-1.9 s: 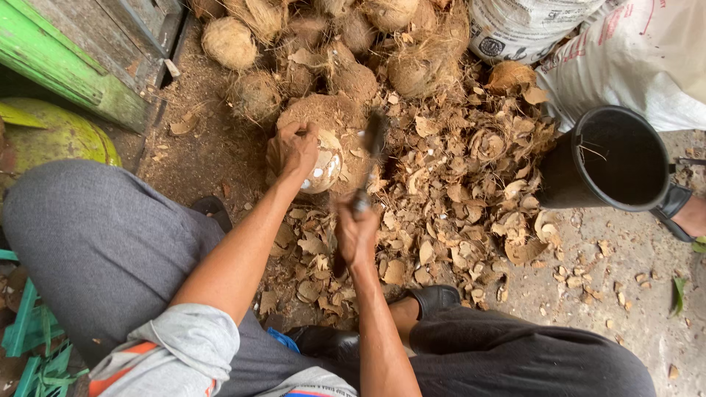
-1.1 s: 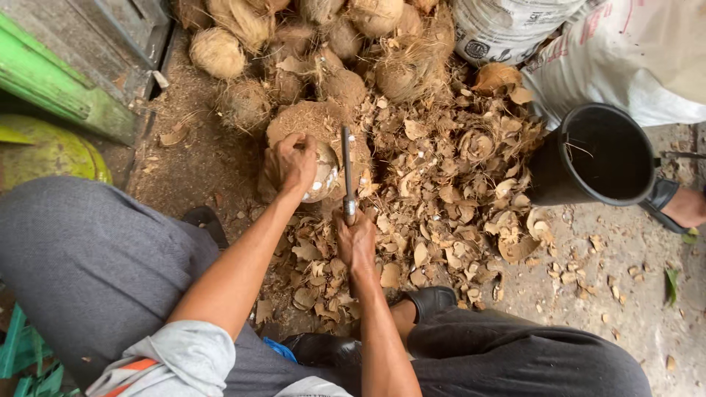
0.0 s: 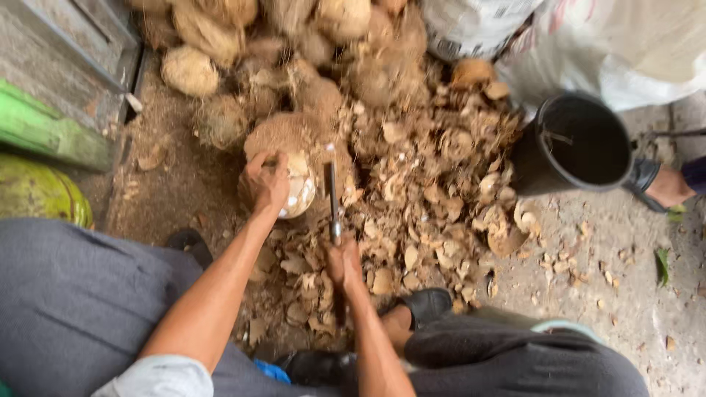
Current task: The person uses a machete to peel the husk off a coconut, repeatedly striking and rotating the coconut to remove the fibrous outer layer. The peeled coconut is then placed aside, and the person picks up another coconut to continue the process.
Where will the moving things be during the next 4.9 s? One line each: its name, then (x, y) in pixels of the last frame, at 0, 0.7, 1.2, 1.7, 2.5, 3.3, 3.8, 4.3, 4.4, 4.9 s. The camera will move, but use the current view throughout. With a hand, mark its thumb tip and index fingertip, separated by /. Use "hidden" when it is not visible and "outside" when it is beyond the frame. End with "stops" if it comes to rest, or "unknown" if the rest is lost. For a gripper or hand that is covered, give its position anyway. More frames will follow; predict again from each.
partly shelled coconut: (288, 186) (294, 180) (295, 177) (289, 178) (291, 171) (287, 175) (284, 176) (283, 176) (284, 177) (281, 169)
wooden-handled machete: (335, 229) (342, 204) (345, 204) (344, 216) (324, 217) (326, 214) (321, 220) (324, 218) (324, 218) (325, 210)
left hand: (285, 147)/(282, 155) (289, 145)/(288, 156) (291, 148)/(289, 157) (278, 140)/(280, 151) (288, 145)/(279, 146) (291, 148)/(268, 145) (291, 148)/(273, 147) (287, 144)/(273, 141) (289, 153)/(278, 151) (280, 142)/(271, 140)
right hand: (319, 229)/(323, 236) (325, 216)/(324, 231) (331, 215)/(331, 231) (328, 222)/(332, 238) (308, 233)/(311, 239) (308, 226)/(315, 247) (306, 232)/(311, 239) (309, 230)/(312, 234) (305, 227)/(298, 238) (307, 222)/(305, 223)

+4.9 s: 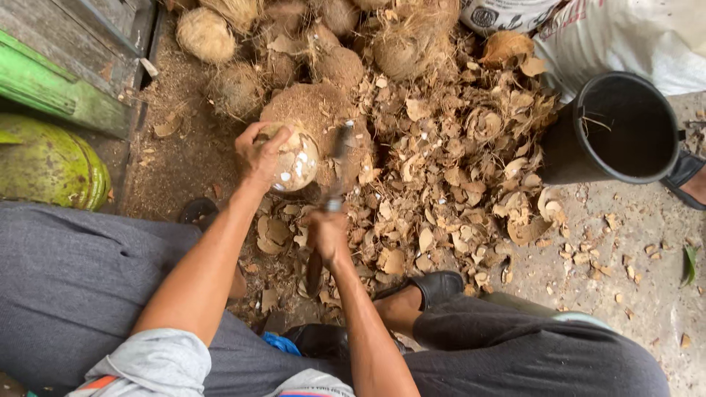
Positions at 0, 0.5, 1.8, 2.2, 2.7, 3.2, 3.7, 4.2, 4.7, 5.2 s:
wooden-handled machete: (333, 201) (347, 198) (329, 200) (335, 200) (330, 201) (331, 206) (331, 213) (333, 208) (351, 193) (327, 198)
left hand: (288, 131)/(280, 129) (304, 153)/(246, 133) (280, 124)/(282, 127) (283, 125)/(286, 129) (276, 129)/(279, 134) (270, 134)/(271, 138) (271, 132)/(268, 137) (277, 136)/(269, 150) (279, 140)/(275, 147) (280, 137)/(271, 141)
right hand: (314, 213)/(313, 214) (331, 209)/(333, 216) (315, 203)/(324, 226) (319, 202)/(319, 222) (314, 218)/(319, 233) (312, 214)/(313, 227) (313, 225)/(311, 234) (318, 216)/(321, 233) (331, 208)/(327, 213) (314, 215)/(326, 224)

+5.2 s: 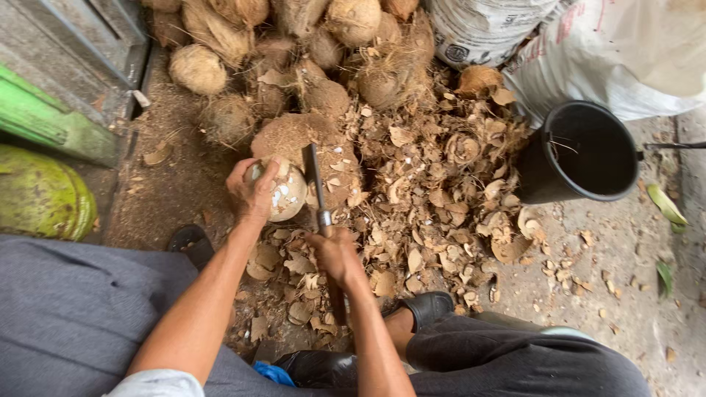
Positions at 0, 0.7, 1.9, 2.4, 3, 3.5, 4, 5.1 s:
partly shelled coconut: (277, 190) (278, 191) (282, 201) (283, 204) (282, 201) (286, 194) (289, 191) (288, 186)
wooden-handled machete: (324, 219) (339, 213) (328, 248) (328, 248) (327, 232) (351, 222) (340, 226) (331, 219)
left hand: (278, 161)/(267, 163) (276, 161)/(264, 167) (283, 171)/(268, 180) (285, 175)/(270, 180) (290, 171)/(259, 172) (274, 157)/(276, 178) (288, 152)/(280, 174) (286, 155)/(282, 170)
right hand: (311, 236)/(323, 245) (331, 229)/(333, 236) (346, 217)/(364, 186) (399, 244)/(402, 221) (323, 252)/(332, 245) (335, 240)/(347, 231) (332, 228)/(334, 238) (328, 225)/(326, 235)

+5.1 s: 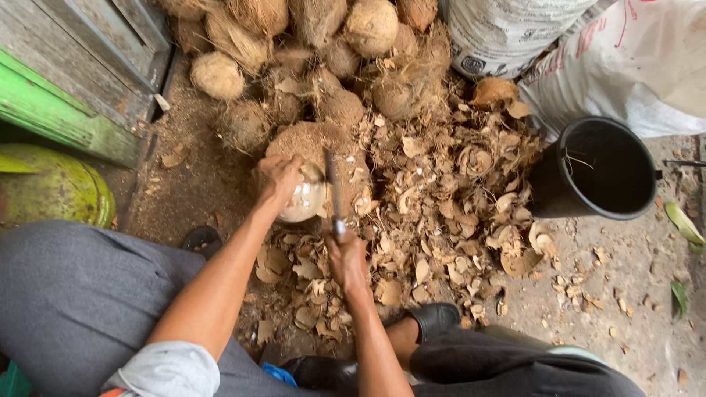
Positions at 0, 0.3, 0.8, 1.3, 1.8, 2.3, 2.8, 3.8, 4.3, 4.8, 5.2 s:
partly shelled coconut: (298, 192) (296, 210) (297, 199) (294, 196) (297, 195) (297, 194) (293, 195) stops
wooden-handled machete: (339, 225) (356, 235) (344, 235) (329, 231) (351, 227) (343, 229) (336, 231) (339, 232) (339, 237) (341, 232) (346, 228)
left hand: (296, 161)/(292, 176) (295, 169)/(289, 185) (293, 165)/(291, 181) (267, 158)/(272, 187) (294, 165)/(288, 167) (295, 167)/(291, 164) (298, 170)/(291, 167) (283, 164)/(275, 177) (291, 165)/(272, 170) (297, 169)/(282, 172) (293, 175)/(280, 171)
right hand: (335, 231)/(333, 241) (335, 234)/(339, 254) (328, 239)/(331, 254) (313, 242)/(323, 264) (331, 230)/(334, 250) (329, 235)/(335, 253) (321, 236)/(329, 256) (327, 232)/(331, 251) stops

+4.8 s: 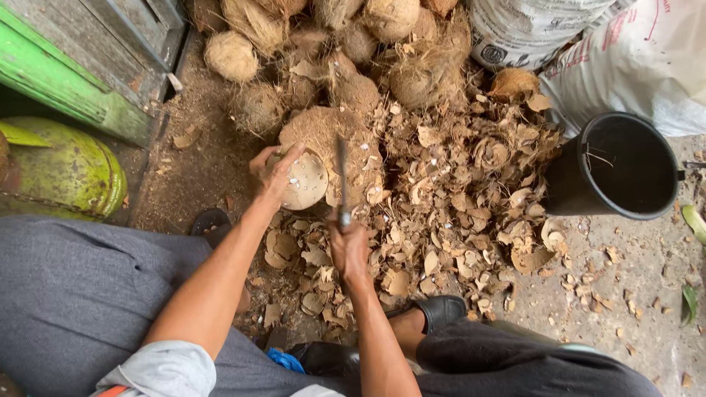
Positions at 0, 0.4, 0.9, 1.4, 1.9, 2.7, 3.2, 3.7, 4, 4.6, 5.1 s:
wooden-handled machete: (344, 216) (349, 212) (354, 215) (336, 210) (361, 214) (368, 219) (354, 215) (343, 224) (332, 228) (330, 220) (333, 217)
left hand: (301, 151)/(286, 154) (297, 157)/(285, 152) (276, 143)/(273, 156) (283, 147)/(279, 151) (296, 152)/(289, 149) (287, 142)/(292, 159) (287, 145)/(292, 151) (286, 140)/(290, 153) (289, 148)/(260, 154) (288, 140)/(280, 155) (301, 148)/(278, 154)
right hand: (334, 216)/(331, 228) (333, 216)/(332, 230) (338, 219)/(341, 232) (322, 213)/(324, 231) (344, 219)/(348, 233) (356, 225)/(350, 230) (342, 220)/(342, 235) (342, 227)/(341, 241) (319, 232)/(320, 246) (322, 222)/(322, 237) (320, 223)/(324, 237)

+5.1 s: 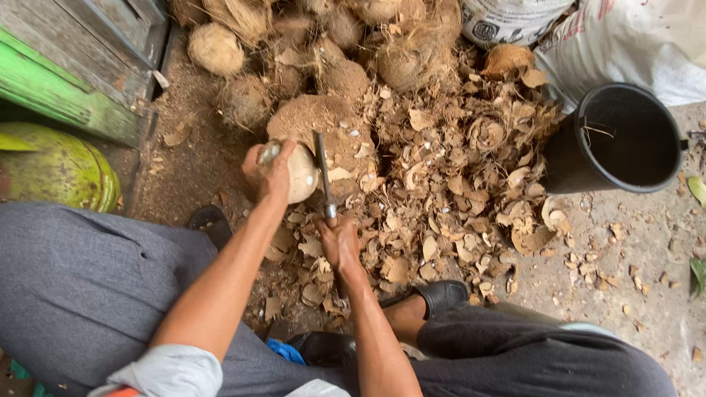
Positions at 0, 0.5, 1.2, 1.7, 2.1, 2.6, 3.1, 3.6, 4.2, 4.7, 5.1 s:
wooden-handled machete: (330, 210) (332, 208) (339, 207) (349, 208) (341, 211) (334, 212) (334, 208) (334, 213) (335, 210) (348, 205) (352, 203)
left hand: (294, 140)/(271, 148) (295, 140)/(282, 151) (297, 135)/(279, 142) (293, 139)/(282, 146) (287, 141)/(276, 148) (278, 138)/(279, 151) (288, 141)/(285, 146) (290, 142)/(286, 157) (304, 149)/(287, 145) stops
right hand: (317, 217)/(322, 231) (320, 212)/(325, 225) (328, 218)/(333, 236) (335, 212)/(337, 230) (327, 220)/(331, 233) (324, 218)/(328, 235) (322, 214)/(327, 232) (320, 215)/(320, 230) (322, 215)/(326, 233) (337, 201)/(340, 223) (331, 215)/(337, 229)

